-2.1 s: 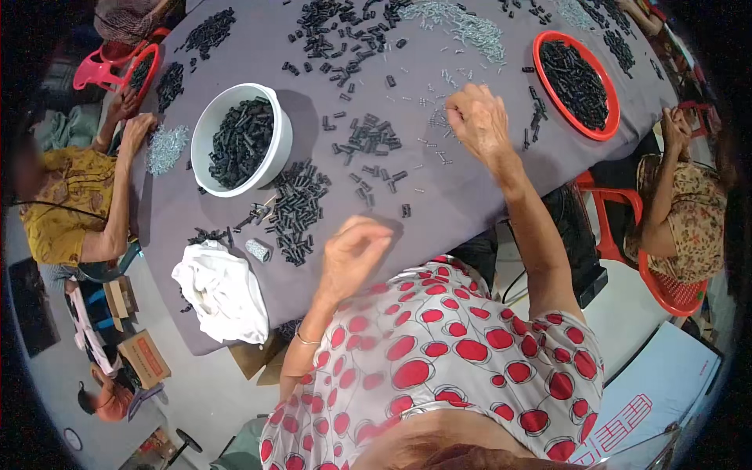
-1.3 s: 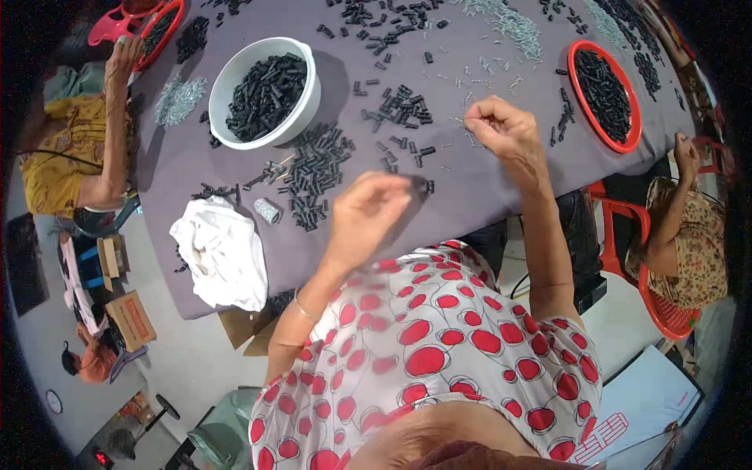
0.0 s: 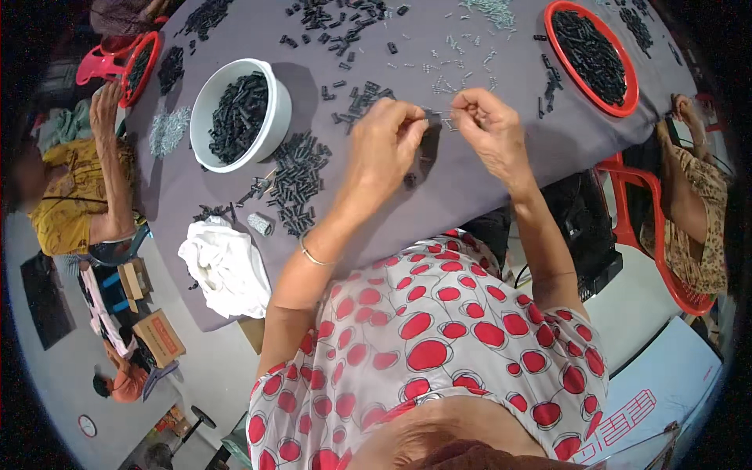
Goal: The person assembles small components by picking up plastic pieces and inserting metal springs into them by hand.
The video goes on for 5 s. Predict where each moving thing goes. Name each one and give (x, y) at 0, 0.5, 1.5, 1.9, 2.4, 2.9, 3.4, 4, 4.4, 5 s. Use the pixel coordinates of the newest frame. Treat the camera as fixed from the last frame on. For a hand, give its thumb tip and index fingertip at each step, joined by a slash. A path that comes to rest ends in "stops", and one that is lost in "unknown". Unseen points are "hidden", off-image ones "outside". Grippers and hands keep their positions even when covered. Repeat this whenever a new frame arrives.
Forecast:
left hand: (422, 122)/(418, 115) (396, 110)/(392, 101) (388, 153)/(385, 138) (416, 246)/(422, 224) (431, 264)/(439, 248) (426, 245)/(431, 234) (419, 238)/(425, 227) (415, 237)/(425, 227) (416, 240)/(421, 228) (429, 237)/(435, 227)
right hand: (455, 113)/(454, 108) (455, 103)/(453, 96) (432, 125)/(439, 120) (628, 138)/(629, 136) (497, 180)/(504, 180) (498, 195)/(499, 197) (498, 194)/(498, 198) (498, 195)/(502, 198) (497, 196)/(496, 198) (502, 199)/(502, 201)

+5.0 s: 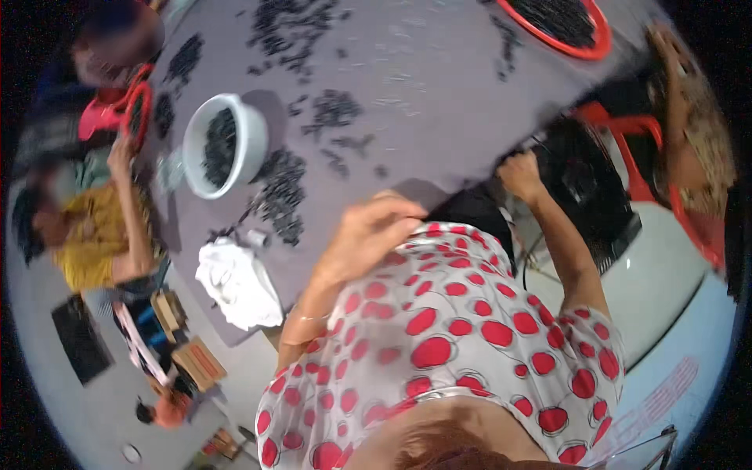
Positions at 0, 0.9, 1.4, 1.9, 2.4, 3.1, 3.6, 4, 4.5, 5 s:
black plastic sleeve: (367, 140) (367, 140) (363, 144) (345, 204) (355, 212) (354, 209) (345, 205) (345, 205) (350, 206) (353, 203)
left hand: (412, 225)/(417, 214) (371, 210)/(364, 203) (368, 210)/(363, 201) (349, 206)/(357, 197) (353, 212)/(366, 203) (354, 216)/(363, 208) (349, 207)/(357, 200) (350, 210)/(357, 202) (357, 210)/(363, 204) (352, 207)/(366, 199)
right hand: (504, 175)/(505, 177) (405, 150)/(396, 141) (385, 144)/(374, 134) (373, 202)/(355, 195) (376, 212)/(370, 200) (407, 127)/(401, 120) (399, 134)/(391, 130) (373, 196)/(359, 192) (378, 203)/(361, 195) (378, 199)/(360, 191)

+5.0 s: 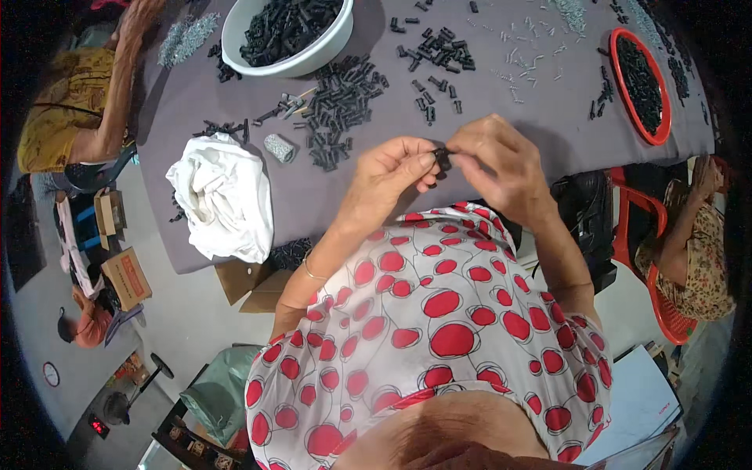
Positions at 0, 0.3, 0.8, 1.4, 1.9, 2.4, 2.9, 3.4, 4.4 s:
black plastic sleeve: (439, 154) (434, 166) (425, 160) (427, 157) (438, 151) (439, 154) (432, 159) (440, 145) (439, 151)
black plastic plunger: (457, 107) (457, 107) (457, 107) (444, 124) (448, 147) (449, 152) (442, 158) (445, 140) (441, 149)
right hand: (459, 162)/(457, 146) (463, 163)/(463, 150) (448, 106)/(456, 97) (453, 129)/(453, 117) (460, 152)/(460, 139) (458, 160)/(461, 147) (454, 160)/(457, 151) (444, 163)/(448, 135) (440, 173)/(442, 145)

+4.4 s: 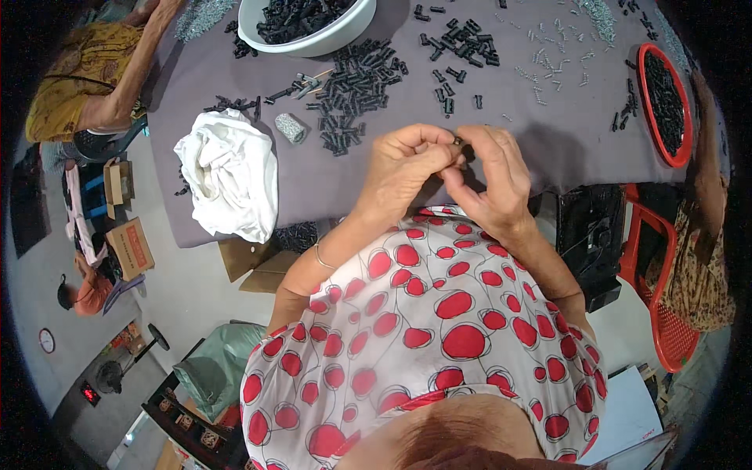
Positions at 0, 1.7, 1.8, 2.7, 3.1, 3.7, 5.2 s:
black plastic sleeve: (490, 130) (490, 130) (490, 130) (490, 130) (490, 130) (478, 136) (447, 156)
left hand: (453, 148)/(456, 147) (446, 157)/(455, 161) (446, 156)/(454, 160) (434, 147)/(434, 135) (445, 169)/(445, 157) (434, 161)/(438, 149) (434, 166)/(437, 152)
right hand: (456, 165)/(461, 136) (456, 162)/(466, 157) (453, 164)/(461, 155) (501, 120)/(502, 107) (489, 112)/(491, 97) (477, 151)/(479, 128) (463, 167)/(461, 155)

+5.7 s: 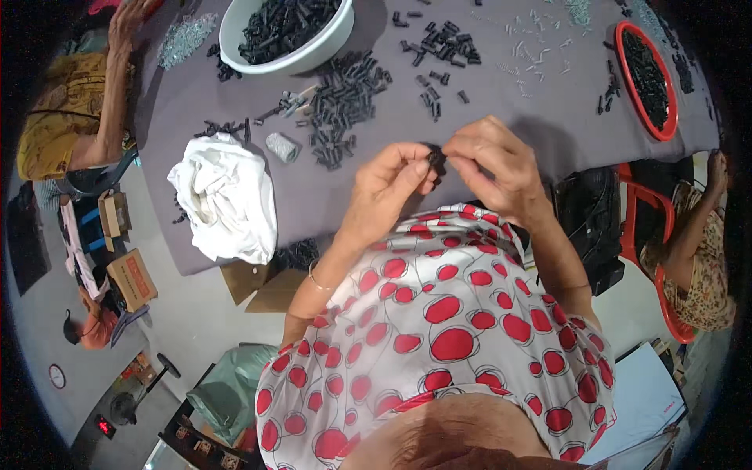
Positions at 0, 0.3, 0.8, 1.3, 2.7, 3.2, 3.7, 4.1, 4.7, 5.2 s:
black plastic plunger: (463, 96) (463, 96) (455, 117) (447, 141) (433, 151) (436, 148) (440, 149) hidden hidden hidden
left hand: (420, 166)/(429, 157) (409, 161)/(421, 161) (421, 166)/(429, 161) (422, 160)/(430, 157) (425, 164)/(430, 160) (422, 158)/(433, 155) (425, 158)/(436, 156) (425, 156)/(433, 154) (428, 159)/(432, 160) (412, 146)/(420, 147)
right hand: (462, 157)/(457, 147) (479, 112)/(478, 99) (464, 106)/(460, 95) (456, 140)/(453, 127) (439, 155)/(443, 150) (431, 171)/(439, 139) (436, 167)/(442, 139) (433, 170)/(435, 143) (429, 178)/(434, 150) (426, 171)/(445, 152)

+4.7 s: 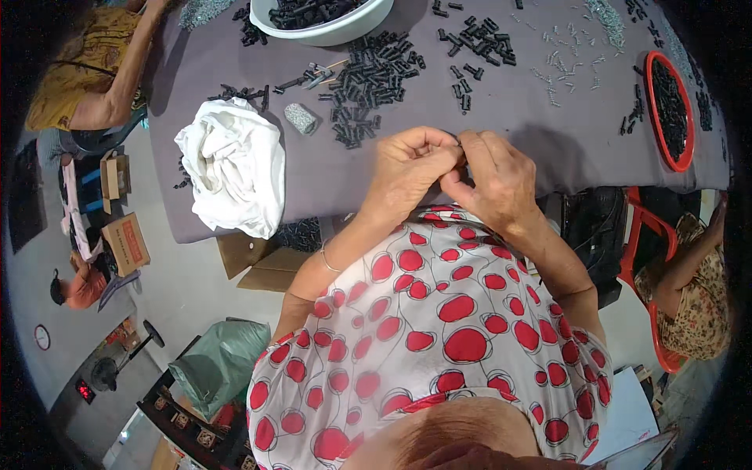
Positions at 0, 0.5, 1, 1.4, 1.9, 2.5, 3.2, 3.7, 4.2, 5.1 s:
left hand: (454, 149)/(457, 151) (438, 133)/(446, 136) (443, 146)/(450, 156) (431, 136)/(445, 146) (434, 134)/(444, 144) (454, 93)/(443, 74) (434, 101)/(441, 90) outside (464, 133)/(468, 117) (462, 156)/(462, 152)
right hand: (450, 169)/(461, 141) (448, 161)/(470, 145) (452, 158)/(469, 154) (450, 134)/(451, 65) (475, 87)/(473, 54) (493, 105)/(493, 89) (467, 109)/(467, 74) (484, 138)/(481, 119) (520, 80)/(520, 70) (484, 164)/(489, 149)

